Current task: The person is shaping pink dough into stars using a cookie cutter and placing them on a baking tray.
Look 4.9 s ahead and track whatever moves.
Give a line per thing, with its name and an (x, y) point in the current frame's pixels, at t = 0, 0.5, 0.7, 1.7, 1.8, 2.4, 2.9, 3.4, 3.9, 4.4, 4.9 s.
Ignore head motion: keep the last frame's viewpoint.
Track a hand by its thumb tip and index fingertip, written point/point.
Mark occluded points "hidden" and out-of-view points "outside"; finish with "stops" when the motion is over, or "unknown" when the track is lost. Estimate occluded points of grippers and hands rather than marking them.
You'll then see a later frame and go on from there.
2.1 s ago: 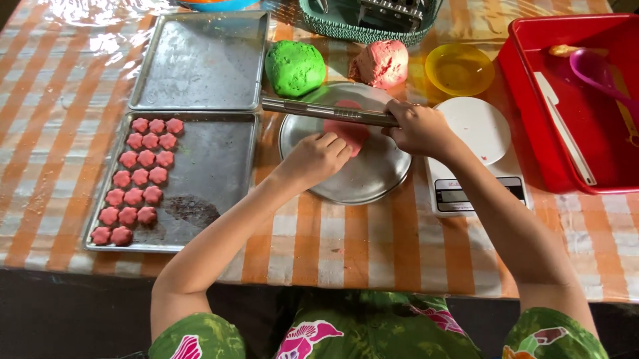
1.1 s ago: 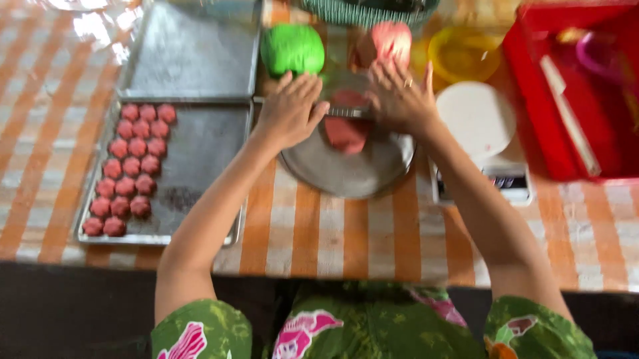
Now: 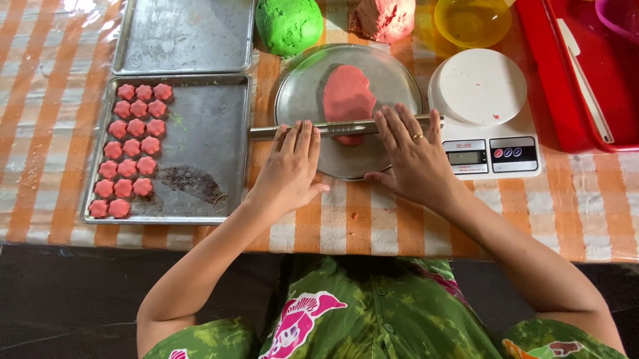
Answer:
metal rolling pin: (345, 128) (346, 136) (344, 133) (339, 83) (338, 83) (342, 109) (344, 129) (347, 151) (346, 166) (345, 176) (343, 177)
flattened pink dough: (348, 103) (348, 103) (348, 103) (348, 103) (348, 103) (348, 103) (348, 103) (348, 103) (348, 103) (352, 112) (381, 22)
left hand: (327, 191)/(316, 133) (332, 185)/(319, 141) (353, 186)/(322, 123) outside (304, 3)/outside (329, 86)/(324, 62) (328, 138)/(325, 107) (324, 181)/(329, 145) (347, 82)/(349, 59) (348, 83)/(348, 69) (351, 1)/outside
right hand: (363, 178)/(377, 116) (367, 178)/(379, 130) (355, 150)/(371, 100) (361, 3)/outside (359, 18)/outside (357, 80)/(369, 42) (367, 136)/(370, 100) (393, 162)/(377, 136) (391, 173)/(386, 159) (386, 170)/(382, 161) (401, 179)/(378, 160)

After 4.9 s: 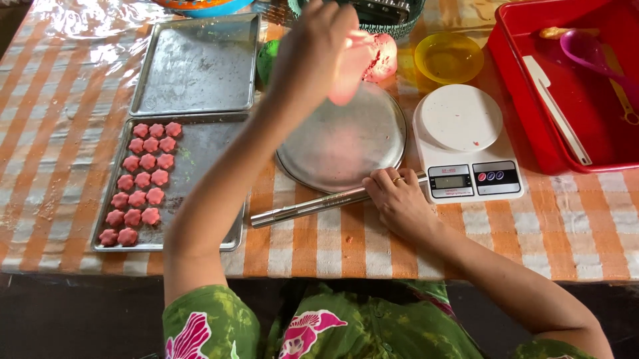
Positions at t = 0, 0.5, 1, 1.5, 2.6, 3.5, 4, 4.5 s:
metal rolling pin: (337, 200) (341, 187) (344, 105) (341, 123) (336, 148) (338, 168) (342, 185) (445, 72)
round metal plate: (339, 138) (339, 138) (339, 138) (339, 138) (339, 138) (339, 138) (339, 138) (331, 159)
flattened pink dough: (350, 68) (324, 134) stops
left hand: (335, 48)/(346, 28) (326, 139)/(328, 134) (330, 107)/(318, 105) (337, 175)/(319, 113) (326, 227)/(321, 142) (322, 235)/(323, 170) (322, 231)/(328, 186) (377, 163)/(356, 118)
right hand: (393, 200)/(370, 184) (384, 186)/(380, 180) (378, 114)/(373, 97) (359, 166)/(371, 110) (356, 181)/(366, 122) (364, 209)/(371, 148) (379, 193)/(378, 184) (458, 115)/(466, 88)

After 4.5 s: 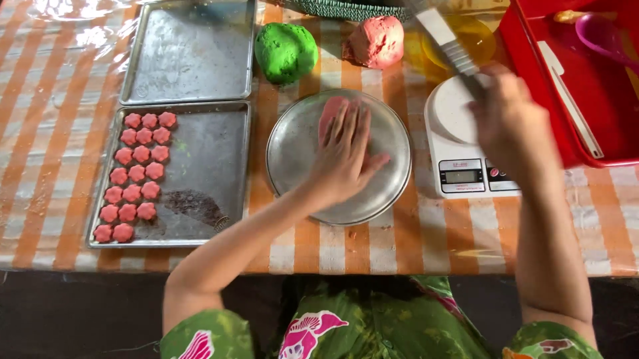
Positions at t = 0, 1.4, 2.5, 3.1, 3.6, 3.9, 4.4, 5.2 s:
metal rolling pin: (461, 60) (586, 110) stops
round metal plate: (338, 157) (330, 143) (328, 156) stops
metal cookie cutter with black handle: hidden outside (346, 120) (342, 127) (337, 112) (341, 135) stops
left hand: (385, 158)/(363, 110) (339, 223)/(317, 177) (342, 224)/(320, 176) (342, 225)/(320, 177) (373, 161)/(363, 157) (380, 126)/(387, 130) (380, 121)/(380, 132) (364, 107)/(374, 103)
right hand: (472, 107)/(482, 77) outside (350, 96)/(346, 100) (343, 110)/(347, 102) (331, 42)/(327, 46) (310, 85)/(315, 84) (305, 88)/(325, 86) (397, 54)/(404, 57)

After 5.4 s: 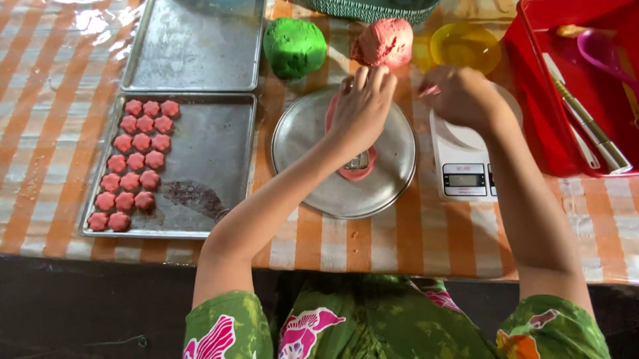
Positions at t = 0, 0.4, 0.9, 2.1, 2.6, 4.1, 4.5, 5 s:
flattened pink dough: (355, 170) (355, 170) (355, 170) (355, 170) (355, 170) (338, 177) (339, 185) (339, 189)
metal cookie cutter with black handle: (355, 130) (356, 135) (356, 134) (336, 160) (335, 160) (357, 170) (359, 177) (359, 180)
left hand: (372, 100)/(388, 93) (383, 99)/(387, 99) (366, 116)/(389, 106) (350, 132)/(401, 99) (356, 127)/(388, 128) (357, 123)/(382, 121) (340, 126)/(342, 123) (324, 138)/(330, 137)
right hand: (424, 93)/(416, 91) (370, 177)/(362, 117) (373, 147)/(368, 119) (373, 154)/(378, 143) (382, 112)/(386, 108) (364, 147)/(351, 147) (315, 124)/(311, 105) (300, 126)/(303, 80)

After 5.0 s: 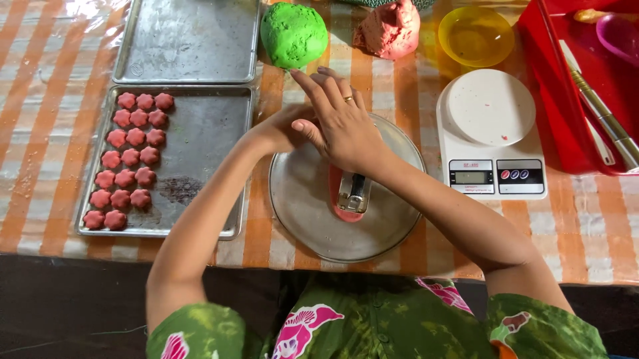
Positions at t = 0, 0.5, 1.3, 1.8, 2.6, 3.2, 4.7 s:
flattened pink dough: (336, 186) (334, 208) outside (414, 16) (382, 32) stops
metal cookie cutter with black handle: (356, 177) (356, 176) (357, 177) (359, 171) (350, 168) (350, 166) (344, 164)
left hand: (322, 132)/(329, 130) (326, 213)/(314, 190) outside (422, 22)/outside (362, 162)/(374, 127) (362, 161)/(376, 129) (337, 230)/(314, 170)
right hand: (294, 122)/(297, 73) (293, 121)/(296, 75) (302, 132)/(306, 126) (307, 124)/(315, 132) (357, 185)/(352, 146) (363, 178)/(363, 160) (356, 157)/(350, 114)

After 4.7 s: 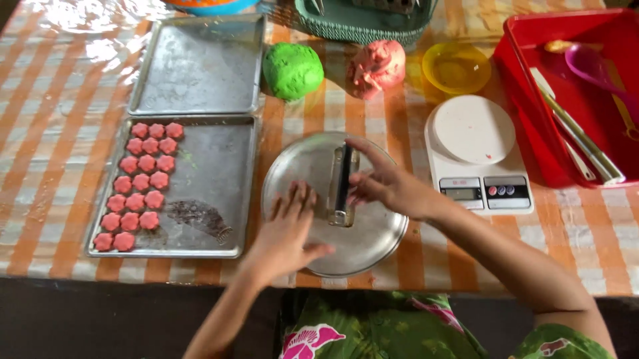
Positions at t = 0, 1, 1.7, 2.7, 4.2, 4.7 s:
metal cookie cutter with black handle: (343, 185) outside (385, 20) (385, 20) hidden hidden
pink dough star: hidden (349, 155) (349, 155) (349, 146) (135, 197) (137, 230)
left hand: (338, 249)/(315, 193) (351, 246)/(320, 190) (339, 166)/(350, 146) (351, 150)/(363, 143) (135, 196)/(130, 184) (143, 230)/(144, 222)
right hand: (354, 178)/(348, 141) (407, 18)/outside (386, 177)/(377, 170) (385, 180)/(381, 171) (373, 167)/(371, 165) (374, 165)/(371, 164)

